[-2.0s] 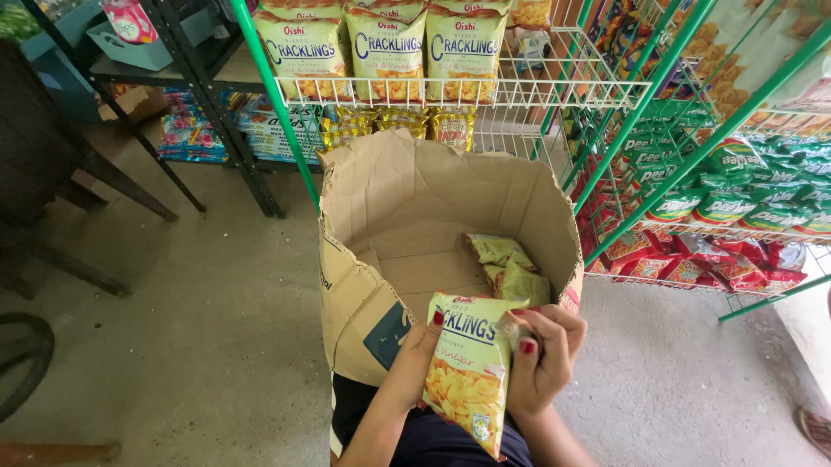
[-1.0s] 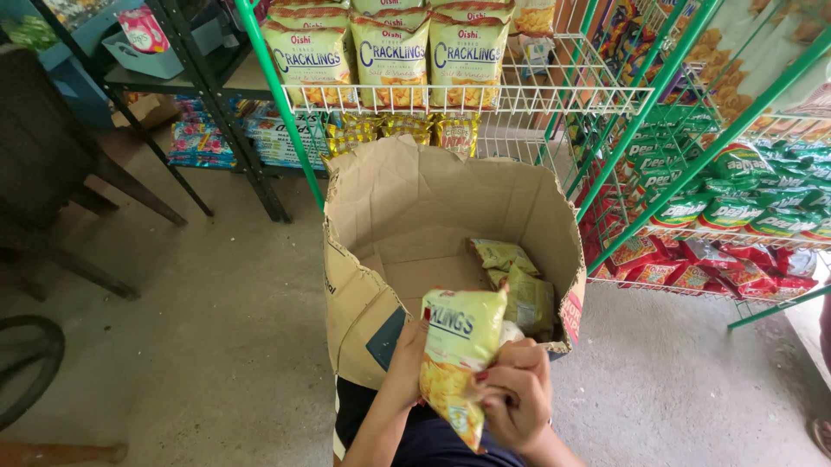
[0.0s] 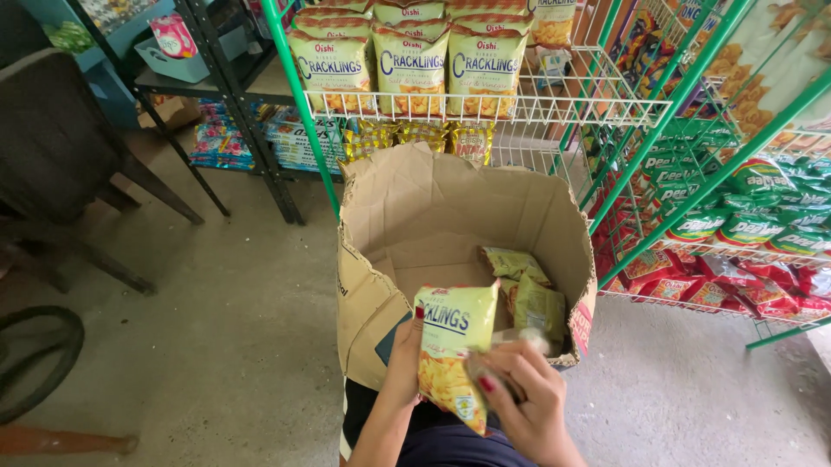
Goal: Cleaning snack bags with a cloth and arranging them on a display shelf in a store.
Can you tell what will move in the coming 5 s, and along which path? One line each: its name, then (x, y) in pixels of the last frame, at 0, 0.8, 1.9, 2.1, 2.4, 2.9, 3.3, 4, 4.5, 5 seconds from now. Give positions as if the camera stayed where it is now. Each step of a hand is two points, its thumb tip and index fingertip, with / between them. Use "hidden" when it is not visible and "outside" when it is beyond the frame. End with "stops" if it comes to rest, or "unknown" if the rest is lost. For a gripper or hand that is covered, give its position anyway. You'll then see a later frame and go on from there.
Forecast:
yellow-green Oishi Cracklings snack bag: (453, 350) (467, 368) (425, 345) (431, 360) (442, 368) (430, 344) (437, 350) (449, 370) (462, 374) (476, 370)
white and brown cloth: (517, 348) (528, 339) (485, 346) (470, 345) (503, 327) (476, 370) (476, 366) (509, 333) (521, 327) (551, 331)
left hand: (417, 312)/(448, 324) (438, 321)/(456, 348) (410, 325)/(426, 331) (408, 324)/(425, 327) (418, 330)/(434, 334) (405, 317)/(425, 319) (417, 323)/(436, 328) (430, 324)/(456, 341) (439, 329)/(454, 354) (448, 335)/(457, 347)
right hand: (486, 380)/(482, 359) (511, 335)/(515, 327) (449, 398)/(435, 353) (479, 374)/(467, 318) (501, 363)/(505, 300) (480, 431)/(437, 379) (473, 408)/(444, 357) (507, 368)/(513, 305) (509, 344)/(507, 317) (531, 340)/(538, 319)

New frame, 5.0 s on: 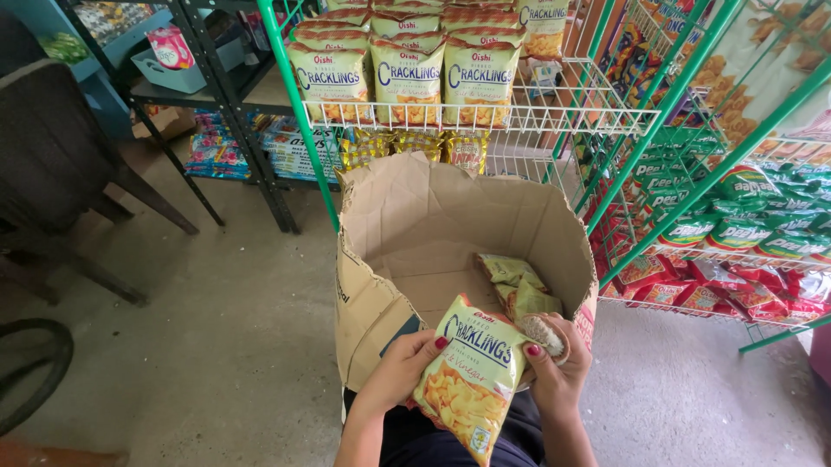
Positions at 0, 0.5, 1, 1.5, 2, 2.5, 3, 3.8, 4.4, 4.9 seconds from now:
yellow-green Oishi Cracklings snack bag: (471, 376) (501, 331) (493, 341) (438, 286) (484, 257) (454, 271) (444, 274) (431, 275) (418, 273) (456, 284)
white and brown cloth: (545, 336) (584, 323) (556, 323) (523, 326) (479, 294) (477, 289) (466, 296) (459, 276) (451, 291) (501, 283)
left hand: (444, 341)/(452, 354) (430, 340)/(425, 309) (472, 372)/(472, 316) (418, 299)/(421, 290) (459, 297)/(442, 265) (462, 313)/(465, 288) (450, 306)/(432, 276) (426, 306)/(433, 285) (428, 303)/(432, 292) (457, 312)/(463, 299)
right hand: (525, 345)/(532, 324) (576, 319)/(577, 304) (539, 327)/(546, 306) (562, 303)/(552, 275) (463, 320)/(453, 282) (476, 271)/(485, 232) (464, 280)/(475, 247) (455, 297)/(463, 259) (445, 323)/(453, 268) (505, 285)/(503, 273)

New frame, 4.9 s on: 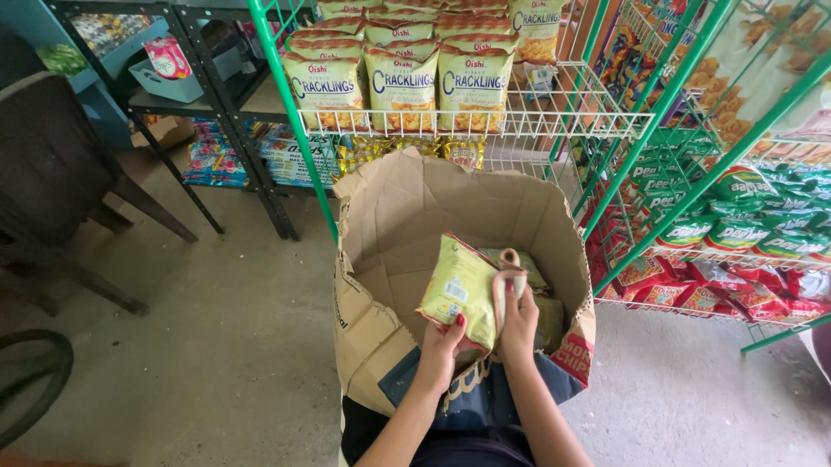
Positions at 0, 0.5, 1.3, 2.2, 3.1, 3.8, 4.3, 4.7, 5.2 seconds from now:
yellow-green Oishi Cracklings snack bag: (461, 291) (441, 281) (425, 284) (461, 305) (455, 286) (444, 288) (446, 292) (446, 292) (443, 279)
white and brown cloth: (506, 288) (477, 316) (481, 314) (462, 292) (481, 325) (479, 307) (473, 339) (470, 348) (441, 291)
left hand: (463, 320)/(468, 305) (457, 320)/(450, 298) (423, 311)/(425, 297) (459, 320)/(454, 291) (417, 305)/(452, 300) (423, 314)/(447, 303) (403, 309)/(430, 293) (435, 313)/(434, 298) (437, 317)/(422, 288)
right hand: (510, 290)/(508, 277) (480, 307)/(472, 297) (495, 301)/(492, 304) (463, 311)/(460, 282) (453, 344)/(441, 306) (432, 331)/(418, 301) (450, 388)/(436, 343) (478, 325)/(474, 308) (442, 318)/(440, 281)

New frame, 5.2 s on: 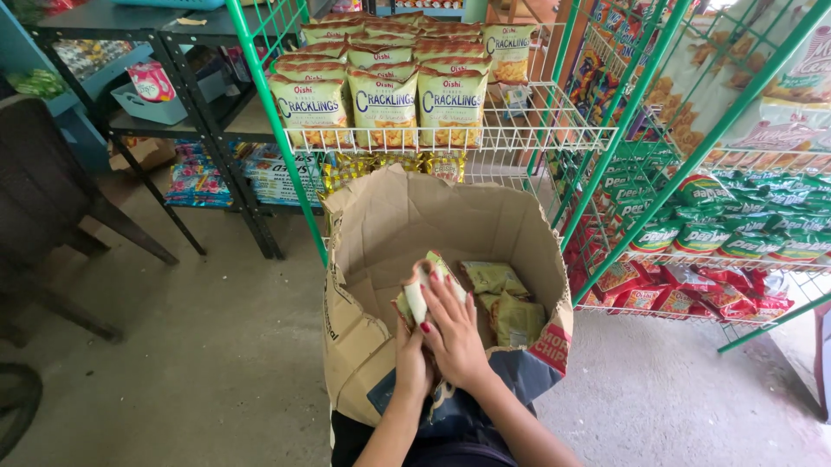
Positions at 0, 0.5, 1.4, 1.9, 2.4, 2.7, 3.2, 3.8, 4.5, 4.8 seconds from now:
yellow-green Oishi Cracklings snack bag: (426, 288) (438, 318) (436, 304) (466, 307) (474, 301) (446, 314) (449, 313) (428, 296) (436, 289) (461, 278)
white and brown cloth: (423, 298) (465, 298) (470, 348) stops
left hand: (421, 325)/(406, 299) (425, 327)/(431, 309) (399, 314)/(424, 303) (455, 341)/(458, 349) (445, 327)/(412, 294) (446, 334)/(430, 315) (447, 332)/(436, 324) (433, 327)/(418, 313) (441, 332)/(418, 309) (443, 332)/(432, 314)
right hand: (426, 325)/(423, 289) (466, 261)/(459, 255) (496, 270)/(468, 246) (484, 295)/(468, 279) (488, 301)/(495, 279) (468, 312)/(466, 298) (469, 302)/(469, 296) (495, 290)/(482, 273) (476, 294)/(478, 283) (499, 284)/(494, 279)

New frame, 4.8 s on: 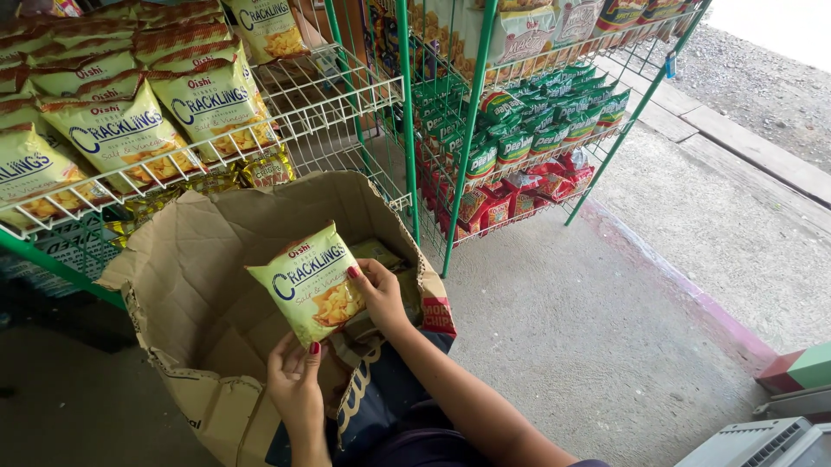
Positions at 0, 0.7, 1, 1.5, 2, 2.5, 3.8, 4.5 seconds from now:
yellow-green Oishi Cracklings snack bag: (312, 284) (312, 292) (312, 307) (293, 315) (298, 320) (304, 309) (310, 301) (314, 305)
left hand: (315, 349)/(299, 335) (286, 353)/(274, 346) (269, 359)/(256, 352) (298, 348)/(268, 347) (286, 354)/(268, 353) (321, 347)/(285, 338) (318, 351)/(289, 335) (312, 350)/(297, 335)
right hand: (352, 272)/(348, 267) (336, 302)/(332, 289) (342, 308)/(330, 296) (346, 278)/(334, 270) (346, 282)/(326, 275) (339, 322)/(321, 303) (338, 297)/(328, 294) (341, 299)/(340, 283)

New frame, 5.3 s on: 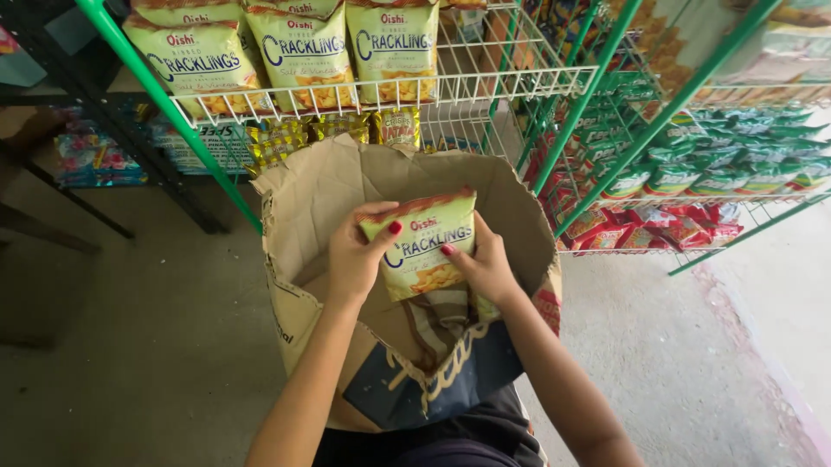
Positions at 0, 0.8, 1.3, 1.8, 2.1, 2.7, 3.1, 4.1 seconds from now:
yellow-green Oishi Cracklings snack bag: (422, 244) (493, 88) outside outside outside outside outside outside
left hand: (404, 227)/(393, 205) (471, 78)/(449, 17) outside (489, 78)/(481, 68) (484, 73)/(477, 71) (483, 65)/(473, 69) (482, 69)/(474, 73) (483, 81)/(483, 65)
right hand: (434, 251)/(447, 230) (494, 135)/(504, 114) outside outside outside outside outside (462, 25)/(454, 4)

